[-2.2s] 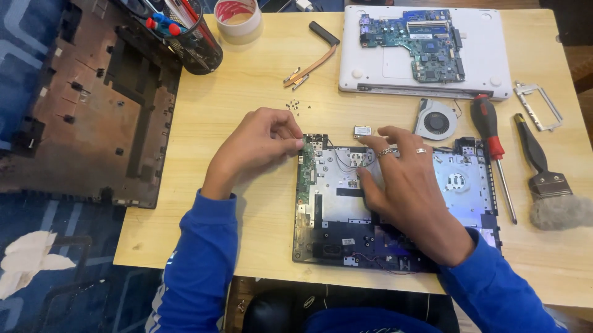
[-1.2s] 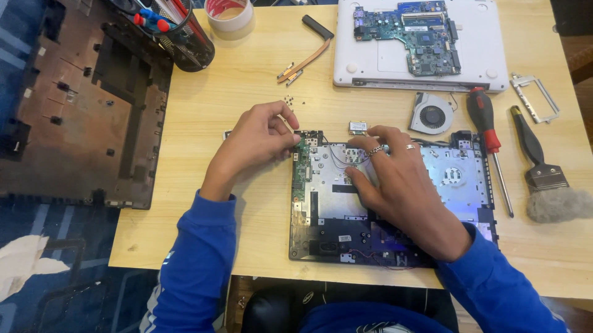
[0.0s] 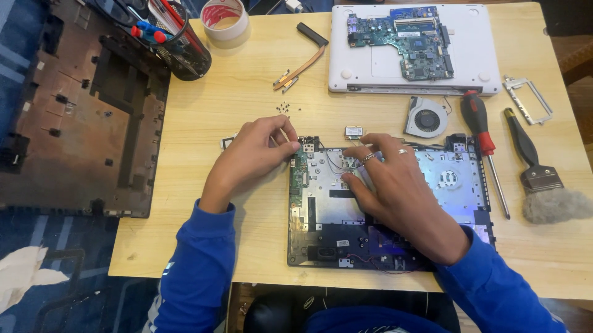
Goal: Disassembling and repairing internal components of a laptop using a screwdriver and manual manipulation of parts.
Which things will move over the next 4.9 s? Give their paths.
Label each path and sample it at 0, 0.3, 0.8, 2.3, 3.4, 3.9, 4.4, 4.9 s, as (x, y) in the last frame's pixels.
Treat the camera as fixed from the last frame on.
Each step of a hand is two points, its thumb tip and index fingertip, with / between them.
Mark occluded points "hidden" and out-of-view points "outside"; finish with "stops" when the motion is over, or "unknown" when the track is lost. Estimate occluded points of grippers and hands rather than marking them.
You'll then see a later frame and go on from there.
red and black screwdriver: (485, 142) (485, 142) (485, 142) (540, 108) (432, 136) (448, 142) stops
left hand: (295, 147)/(295, 143) (292, 147)/(294, 140) (220, 104)/(220, 104) (272, 116)/(273, 119) (288, 110)/(286, 114) (332, 129)/(331, 142) (334, 135)/(332, 143) (334, 135)/(333, 145)
right hand: (349, 176)/(346, 154) (350, 177)/(346, 156) (374, 165)/(364, 142) (534, 120)/(578, 108) (446, 139)/(473, 116) (454, 138)/(488, 129) stops

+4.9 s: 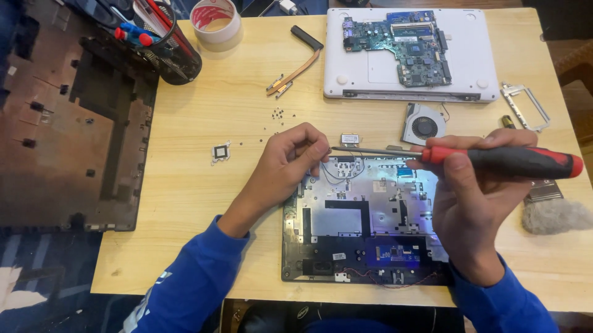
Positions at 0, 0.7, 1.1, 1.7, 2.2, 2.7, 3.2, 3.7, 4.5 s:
red and black screwdriver: (445, 156) (436, 158) (434, 152) (382, 123) (338, 102) (337, 106) (334, 105) (343, 98) (379, 73)
tiny screw: (331, 148) (329, 145) (325, 145) (309, 171) (293, 167) (290, 169) (291, 168) (294, 163) (302, 132)
left hand: (326, 146)/(325, 156) (328, 145)/(324, 150) (316, 134)/(321, 142) (298, 153)/(289, 141) (302, 160)/(293, 150) (301, 159)/(291, 150) (301, 160)/(290, 151) (295, 150)/(291, 141) (310, 138)/(307, 143)
right hand: (451, 153)/(485, 142) (438, 156)/(473, 147) (440, 149)/(475, 139) (384, 103)/(405, 85) (321, 96)/(344, 71) (318, 98)/(340, 72) (316, 101)/(337, 75) (326, 91)/(346, 65) (380, 46)/(404, 21)

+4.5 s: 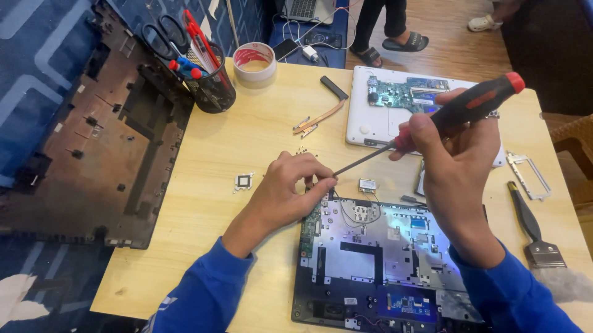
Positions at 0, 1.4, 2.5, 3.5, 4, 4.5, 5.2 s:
red and black screwdriver: (411, 137) (410, 142) (371, 164) (361, 168) (330, 172) (321, 176) (332, 180)
tiny screw: (332, 177) (329, 173) (316, 211) (313, 209) hidden hidden hidden
left hand: (335, 182)/(332, 186) (335, 180)/(344, 164) (322, 198)/(325, 180) (320, 200)/(325, 184) (326, 198)/(320, 204) (323, 199)/(328, 195) (332, 205)/(334, 209)
right hand: (416, 116)/(438, 98) (416, 120)/(444, 103) (358, 157)/(381, 133) (344, 162)/(365, 145) (317, 189)/(317, 146) (317, 201)/(309, 155) (316, 196)/(322, 184)

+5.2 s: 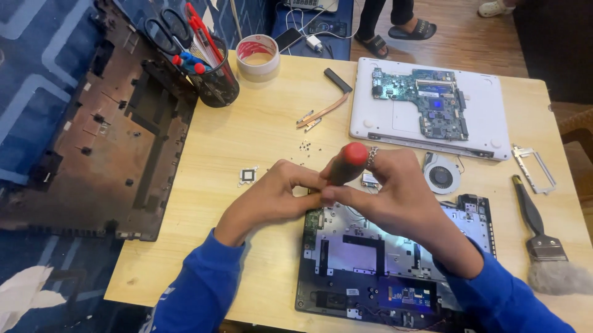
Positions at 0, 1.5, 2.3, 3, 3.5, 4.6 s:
red and black screwdriver: (337, 178) (337, 171) (352, 161) (409, 128) (396, 137) (382, 142)
left hand: (337, 201)/(339, 204) (330, 199)/(340, 196) (273, 137)/(276, 140) (297, 150)/(297, 148) (293, 151)/(295, 154) (301, 154)/(303, 157)
right hand: (321, 193)/(327, 181) (323, 182)/(332, 174) (331, 165)/(349, 163) (389, 125)/(407, 115) (376, 133)/(393, 125) (361, 142)/(376, 132)

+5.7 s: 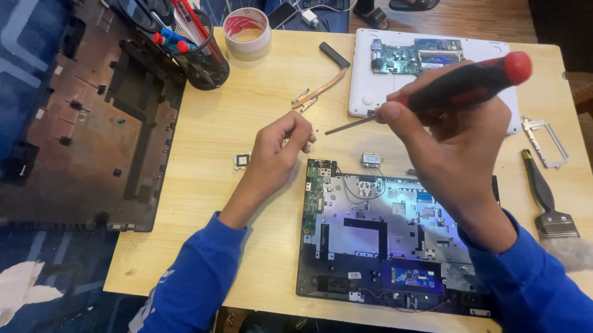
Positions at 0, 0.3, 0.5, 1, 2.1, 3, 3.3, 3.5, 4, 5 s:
red and black screwdriver: (400, 107) (412, 109) (408, 109) (401, 115) (402, 115) (405, 112) (401, 112) (401, 110) (416, 96) (408, 107)
left hand: (308, 124)/(309, 143) (315, 128)/(319, 143) (315, 128)/(321, 143) (312, 128)/(319, 142) (314, 130)/(317, 147) (315, 130)/(320, 144) (314, 131)/(319, 144) (316, 132)/(321, 145) (281, 129)/(277, 132) (296, 124)/(291, 134)
right hand: (379, 103)/(402, 91) (402, 94)/(415, 93) (399, 98)/(417, 90) (386, 115)/(407, 95) (386, 111)/(411, 93) (391, 106)/(414, 91) (386, 109)/(406, 94) (389, 105)/(411, 94) (397, 89)/(413, 85) (387, 104)/(412, 92)

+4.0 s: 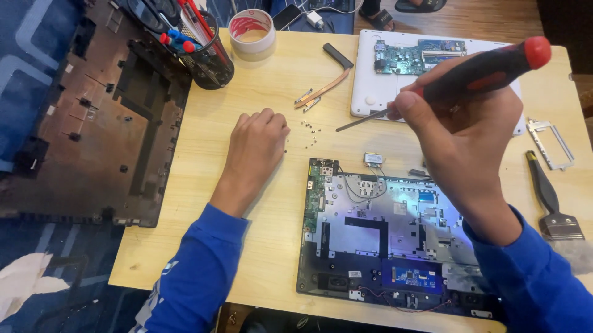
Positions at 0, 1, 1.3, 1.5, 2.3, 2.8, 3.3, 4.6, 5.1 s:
red and black screwdriver: (415, 97) (407, 108) (410, 124) (408, 126) (401, 132) (392, 142) (398, 138) (389, 129) (360, 142)
tiny screw: hidden hidden (315, 132) (316, 132) (321, 141) (307, 127) (307, 128) (302, 157) (311, 195)
left hand: (284, 129)/(280, 132) (297, 124)/(293, 135) (310, 129)/(310, 142) (312, 130)/(309, 143) (317, 135)/(319, 140) (304, 122)/(304, 135) (302, 122)/(303, 136) (294, 122)/(301, 133) (322, 173)/(316, 160)
right hand: (396, 91)/(412, 87) (386, 105)/(411, 94) (394, 122)/(421, 103) (394, 123)/(422, 105) (386, 130)/(415, 115) (379, 142)/(417, 128) (385, 134)/(422, 125) (375, 122)/(394, 111) (348, 134)/(358, 131)

